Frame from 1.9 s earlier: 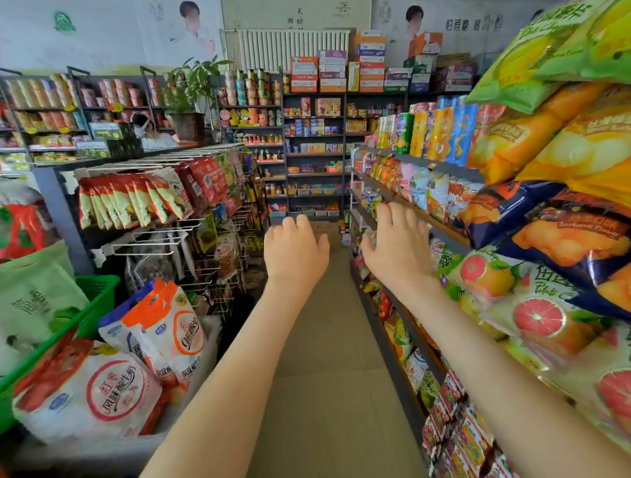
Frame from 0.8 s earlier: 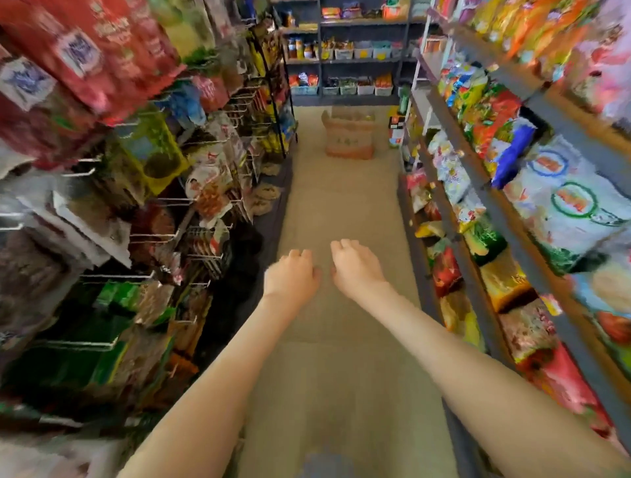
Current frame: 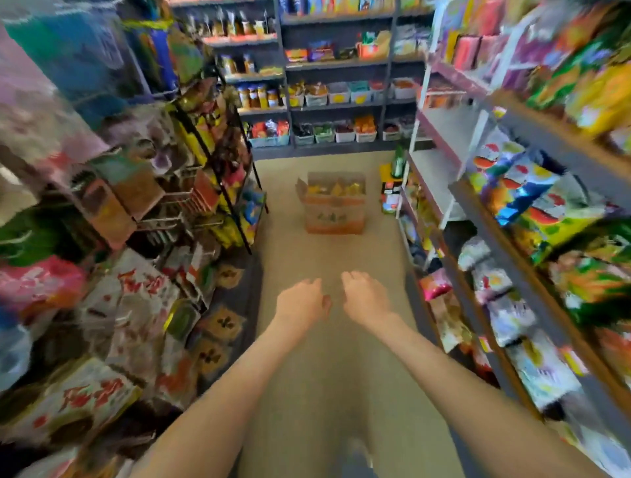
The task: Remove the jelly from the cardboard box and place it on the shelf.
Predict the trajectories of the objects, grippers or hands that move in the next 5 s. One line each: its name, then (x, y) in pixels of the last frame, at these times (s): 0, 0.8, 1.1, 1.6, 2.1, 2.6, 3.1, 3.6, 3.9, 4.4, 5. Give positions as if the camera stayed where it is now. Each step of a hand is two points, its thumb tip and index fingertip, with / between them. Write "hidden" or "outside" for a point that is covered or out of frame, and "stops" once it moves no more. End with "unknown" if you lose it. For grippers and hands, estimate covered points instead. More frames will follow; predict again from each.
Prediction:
wide orange jelly bowl: hidden hidden (343, 195) (343, 195) (343, 195) (338, 185) (359, 174) (383, 158) (394, 168) (398, 175) (415, 157)
left hand: (328, 293)/(319, 288) (329, 128)/(329, 127) (330, 144)/(331, 140) (333, 173)/(336, 171) (337, 189)/(338, 192) (337, 175)/(338, 178) (355, 169)/(361, 164) (379, 158)/(384, 149) (390, 171)/(394, 161) (396, 178)/(398, 169) (414, 162)/(416, 151)
right hand: (350, 293)/(344, 276) (348, 134)/(345, 132) (356, 140)/(352, 140) (351, 171)/(348, 169) (341, 191)/(343, 186) (336, 188)/(341, 182) (356, 176)/(362, 170) (382, 155)/(388, 150) (391, 167)/(397, 161) (395, 177)/(400, 170) (415, 162)/(419, 152)

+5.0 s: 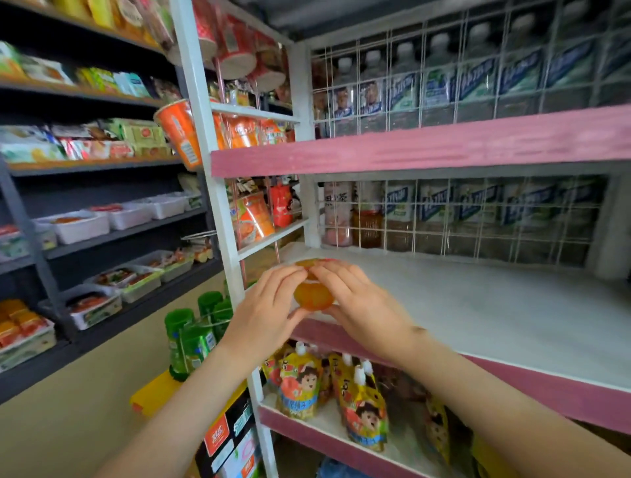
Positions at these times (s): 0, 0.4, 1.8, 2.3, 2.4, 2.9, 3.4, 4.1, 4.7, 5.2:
wide orange jelly bowl: (314, 289) (324, 269) (326, 250) (331, 248) stops
green jelly cup with yellow rim: outside outside outside outside outside outside outside (174, 465) (370, 302) (518, 274)
left hand: (311, 310)/(304, 268) (311, 295)/(313, 261) (307, 261)/(319, 228) (151, 446)/(162, 414) outside outside outside (158, 469)/(166, 415) (351, 304)/(359, 271) (493, 276)/(517, 248)
right hand: (321, 307)/(314, 267) (326, 282)/(322, 246) (332, 259)/(330, 227) (204, 420)/(195, 373) outside/(131, 477) outside outside (201, 456)/(170, 419) (373, 314)/(371, 258) (518, 276)/(523, 234)

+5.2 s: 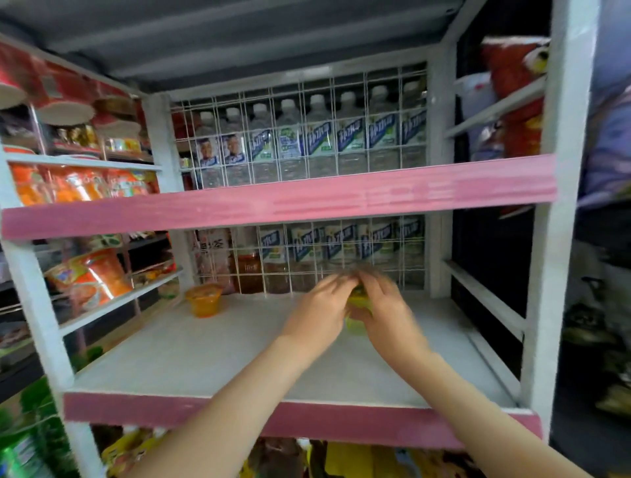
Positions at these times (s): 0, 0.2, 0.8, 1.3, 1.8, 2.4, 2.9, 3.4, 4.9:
green jelly cup with yellow rim: (357, 307) (384, 300) (395, 302) (387, 286) hidden hidden hidden hidden (404, 279)
orange jelly cup with red rim: outside outside outside outside outside outside outside outside (402, 322)
left hand: (339, 312)/(354, 284) (370, 301)/(380, 278) (383, 294)/(394, 291) (374, 288)/(376, 254) outside outside outside outside (402, 291)/(406, 303)
right hand: (356, 310)/(356, 270) (381, 292)/(384, 255) (413, 322)/(410, 292) (398, 302)/(401, 262) outside/(85, 472) outside outside outside/(41, 438) (400, 311)/(442, 262)

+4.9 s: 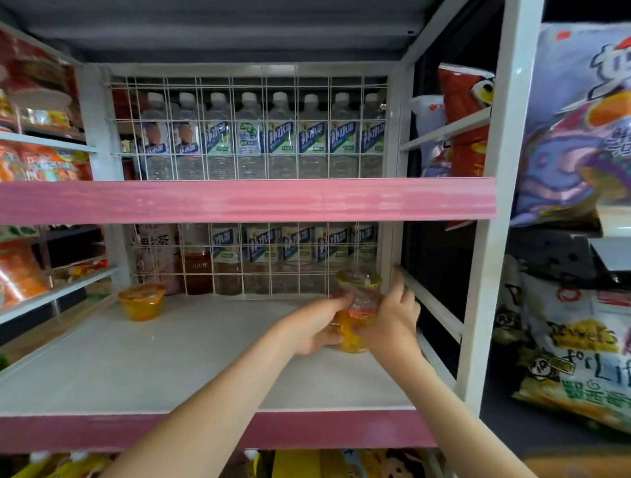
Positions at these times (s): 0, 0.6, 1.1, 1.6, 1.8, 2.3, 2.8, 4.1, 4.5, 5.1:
green jelly cup with yellow rim: (359, 287) (359, 287) (357, 289) (344, 295) (352, 296) (357, 296) (368, 291) (374, 282) stops
orange jelly cup with red rim: (356, 326) (349, 323) (372, 313) (396, 302) (396, 302) (396, 302) hidden (371, 309) (372, 315) (389, 313)
left hand: (357, 296)/(360, 308) (341, 320)/(343, 301) (361, 316)/(363, 293) (319, 322)/(342, 295) (323, 315)/(341, 292) (339, 313)/(351, 289) (343, 309)/(363, 280) (378, 322)/(372, 304) (379, 327)/(373, 305) (305, 329)/(305, 300)
right hand: (354, 315)/(394, 268) (362, 348)/(358, 309) (370, 353)/(380, 302) (351, 345)/(361, 300) (356, 314)/(367, 294) (377, 315)/(378, 286) (383, 306)/(384, 295) unknown

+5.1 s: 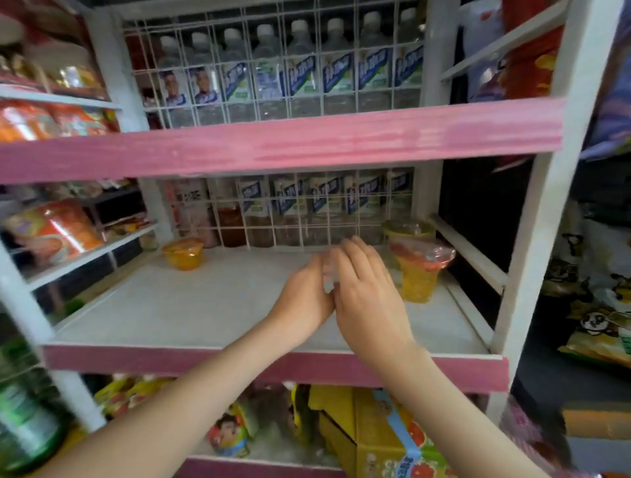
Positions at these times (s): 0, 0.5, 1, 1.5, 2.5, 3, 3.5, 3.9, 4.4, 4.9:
green jelly cup with yellow rim: hidden hidden outside outside (336, 317) (415, 309) (422, 310) (430, 315) stops
left hand: (333, 280)/(333, 252) outside outside unknown
right hand: (346, 306)/(336, 261) outside outside outside (320, 336)/(328, 261) (414, 325)/(429, 273) (421, 307)/(424, 258) (431, 311)/(423, 252) (411, 318)/(405, 240) (408, 311)/(402, 241)

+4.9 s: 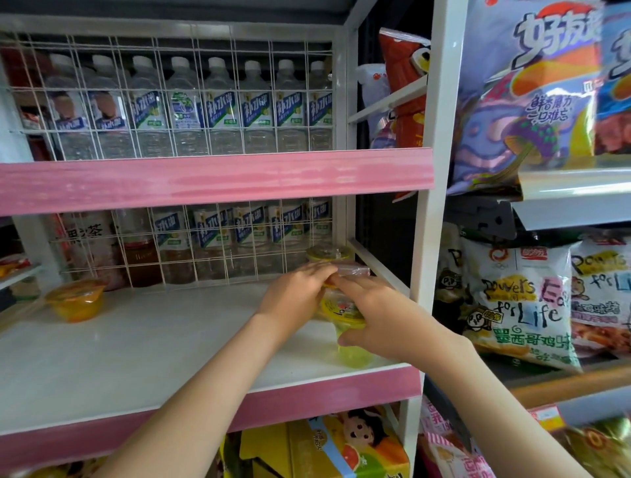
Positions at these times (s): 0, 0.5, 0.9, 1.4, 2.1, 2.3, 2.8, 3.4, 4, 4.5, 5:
orange jelly cup with red rim: hidden hidden hidden hidden hidden hidden hidden hidden outside (71, 388) (209, 327)
left hand: (318, 285)/(336, 263) (324, 291)/(342, 264) (323, 286)/(343, 261) (315, 291)/(342, 261) outside/(40, 458) unknown
right hand: (334, 333)/(324, 266) (359, 348)/(339, 301) (375, 337)/(343, 298) (364, 322)/(339, 296) outside/(78, 455) outside unknown

